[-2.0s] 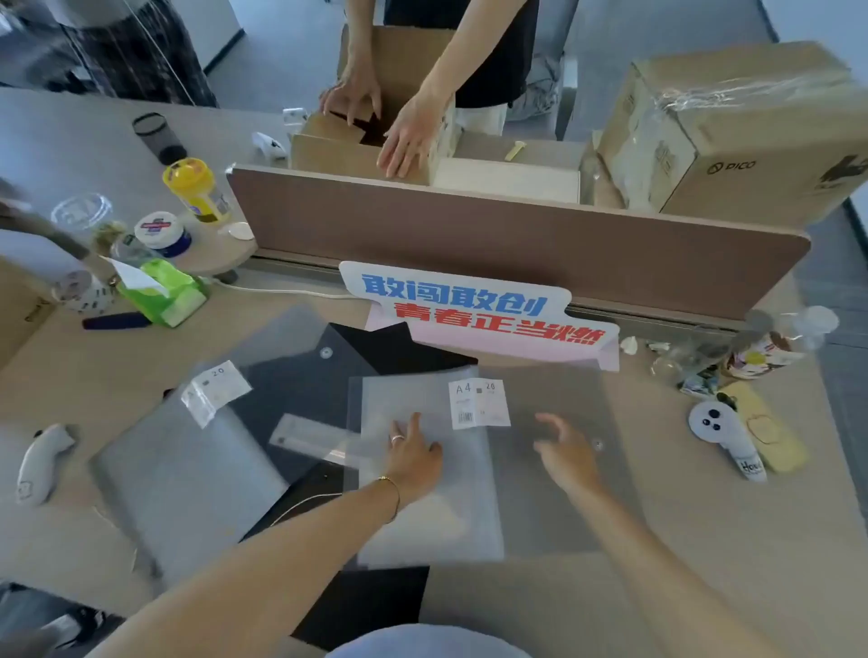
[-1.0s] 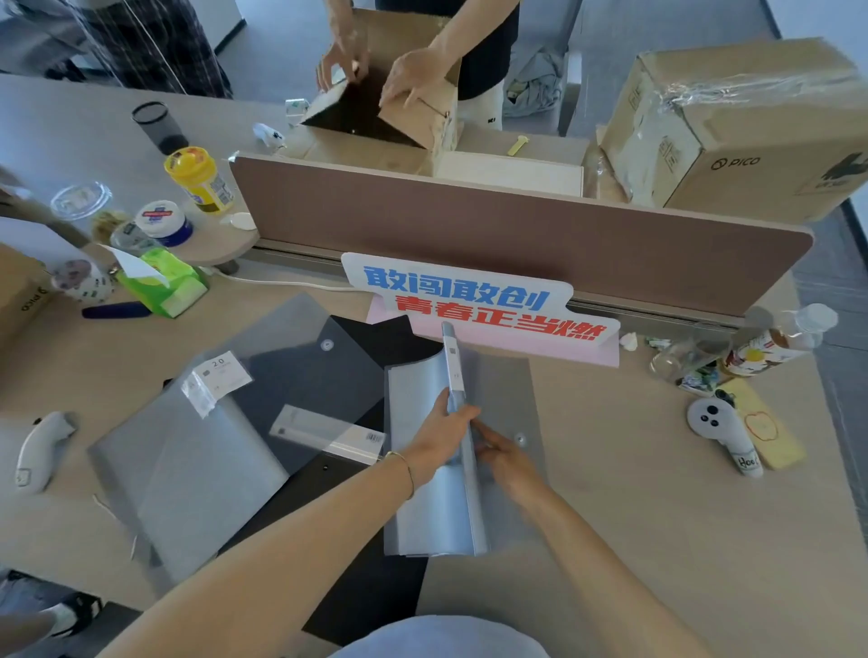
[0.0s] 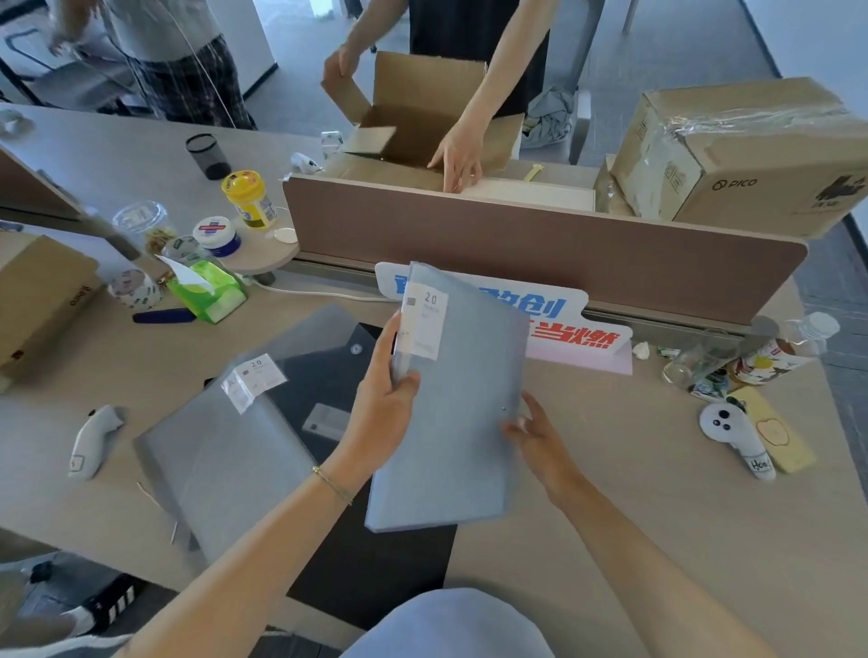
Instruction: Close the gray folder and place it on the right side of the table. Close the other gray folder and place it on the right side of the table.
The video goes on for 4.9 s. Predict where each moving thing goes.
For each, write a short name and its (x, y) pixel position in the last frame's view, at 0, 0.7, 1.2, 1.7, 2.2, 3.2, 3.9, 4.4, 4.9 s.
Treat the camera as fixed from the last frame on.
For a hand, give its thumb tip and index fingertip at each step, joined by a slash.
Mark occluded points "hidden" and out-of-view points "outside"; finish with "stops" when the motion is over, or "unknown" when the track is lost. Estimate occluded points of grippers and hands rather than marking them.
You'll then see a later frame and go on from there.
translucent gray folder: (450, 403) (551, 433) (580, 457) (580, 456) (586, 425) stops
translucent gray folder: (258, 427) (258, 427) (258, 427) (258, 427) (258, 427) (258, 427) (279, 414) (258, 418) (230, 426)
left hand: (420, 369)/(406, 316) (532, 430)/(509, 356) (555, 465)/(551, 408) (555, 458)/(557, 414) (517, 412)/(516, 366) (247, 451)/(215, 424) (261, 409)/(229, 425) (261, 415)/(209, 382) (210, 430)/(179, 378)
right hand: (502, 425)/(515, 394) (591, 473)/(631, 412) (627, 490)/(646, 439) (620, 490)/(644, 449) (577, 441)/(592, 390) (319, 410)/(307, 364) (298, 413)/(311, 383) (287, 421)/(280, 400) (273, 424)/(268, 388)

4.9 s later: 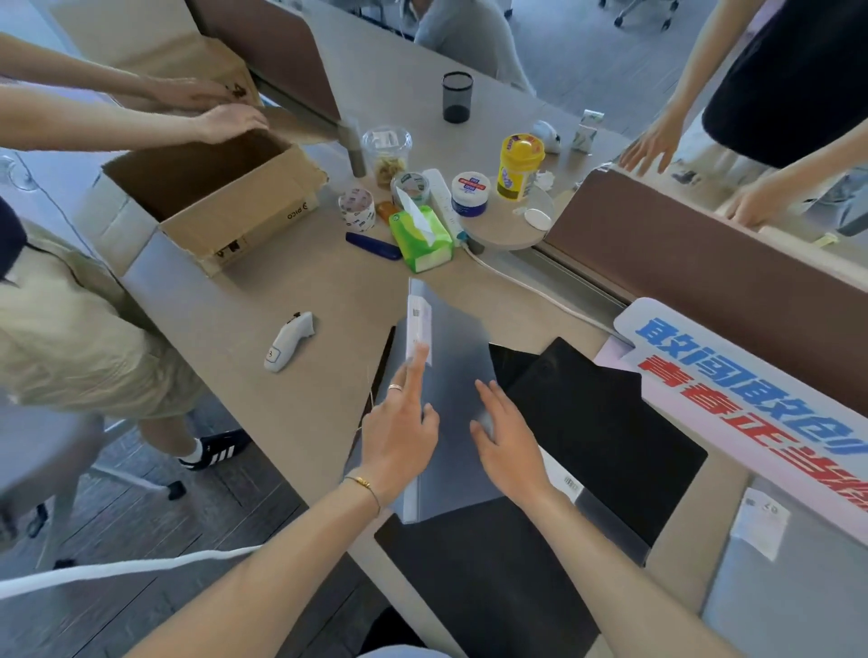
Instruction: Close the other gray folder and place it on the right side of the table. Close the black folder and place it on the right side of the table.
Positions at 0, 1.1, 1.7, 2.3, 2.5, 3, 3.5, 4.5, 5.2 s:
translucent gray folder: (441, 407) (717, 520) (831, 627) (830, 643) (821, 643) (823, 645) (833, 644) stops
left hand: (426, 405)/(422, 342) (706, 532)/(700, 427) (774, 602)/(775, 512) (771, 617)/(786, 544) (756, 610)/(773, 545) (760, 606)/(769, 539) (779, 585)/(785, 530) (539, 482)/(541, 433) (499, 452)/(502, 413)
right hand: (474, 421)/(479, 381) (753, 548)/(791, 501) outside outside outside outside outside (675, 566)/(699, 512) (636, 578)/(654, 537)

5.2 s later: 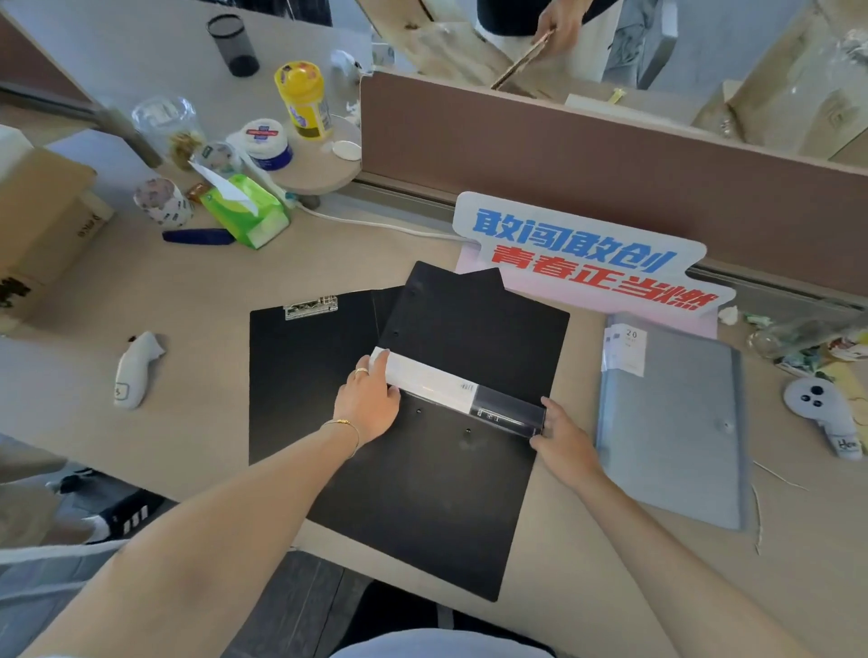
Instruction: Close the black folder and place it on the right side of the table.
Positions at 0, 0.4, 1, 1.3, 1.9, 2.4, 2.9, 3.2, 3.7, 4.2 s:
black folder with white spine label: (454, 400) (459, 394) (463, 377) (457, 359) (425, 354) (440, 368) (497, 373) (598, 397) (677, 422) (669, 423)
left hand: (390, 387)/(383, 352) (375, 369)/(373, 339) (385, 326)/(385, 290) (426, 300)/(404, 269) (375, 349)/(347, 306) (359, 376)/(349, 314) (465, 384)/(419, 311) (571, 403)/(539, 323) (656, 421)/(647, 351) (664, 421)/(653, 356)
right hand: (535, 439)/(542, 400) (552, 419)/(558, 385) (543, 369)/(563, 351) (525, 358)/(537, 355) (441, 395)/(430, 361) (476, 351)/(498, 307) (529, 373)/(557, 312) (639, 407)/(678, 355) (714, 434)/(755, 396) (726, 427)/(738, 407)

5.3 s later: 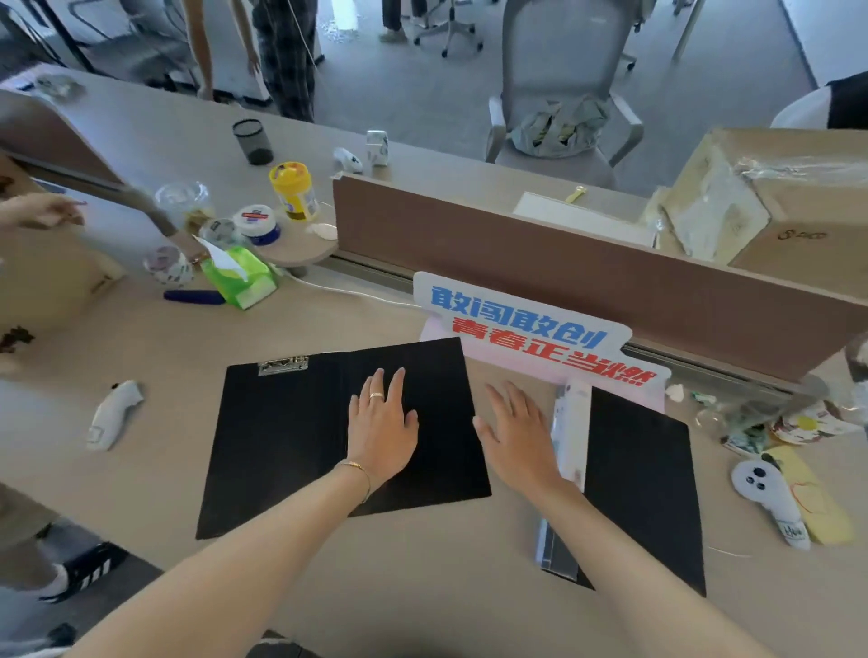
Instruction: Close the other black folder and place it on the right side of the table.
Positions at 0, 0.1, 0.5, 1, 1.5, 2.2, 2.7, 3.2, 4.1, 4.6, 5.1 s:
black folder with white spine label: (342, 434) (342, 434) (342, 434) (342, 434) (369, 445) (369, 438) (352, 441) (394, 455) (394, 454) (415, 443) (545, 456)
left hand: (413, 406)/(398, 364) (376, 410)/(362, 370) (273, 431)/(258, 399) (245, 435)/(231, 420) (232, 418)/(225, 413) (253, 408)/(217, 390) (271, 359)/(266, 329) (373, 449)/(370, 434) (327, 432)/(331, 429) (343, 424)/(351, 410) (486, 436)/(495, 415)
right hand: (477, 416)/(488, 383) (449, 413)/(457, 381) (374, 416)/(382, 389) (359, 433)/(367, 402) (365, 445)/(362, 404) (360, 448)/(362, 405) (369, 439)/(377, 405) (467, 462)/(461, 425) (444, 497)/(430, 465) (462, 434)/(479, 403) (608, 474)/(644, 437)

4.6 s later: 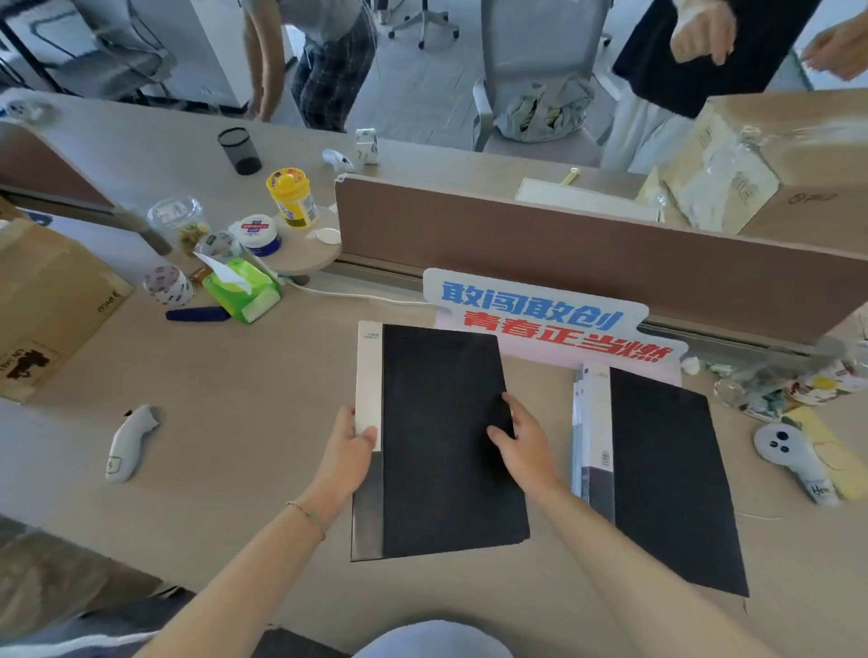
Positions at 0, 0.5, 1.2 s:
black folder with white spine label: (437, 441) (590, 447) (666, 479)
left hand: (369, 429)/(375, 414) (514, 427)/(520, 406) (609, 445)/(599, 419)
right hand: (489, 427)/(501, 394) (640, 452)/(671, 412) (721, 487)/(732, 457)

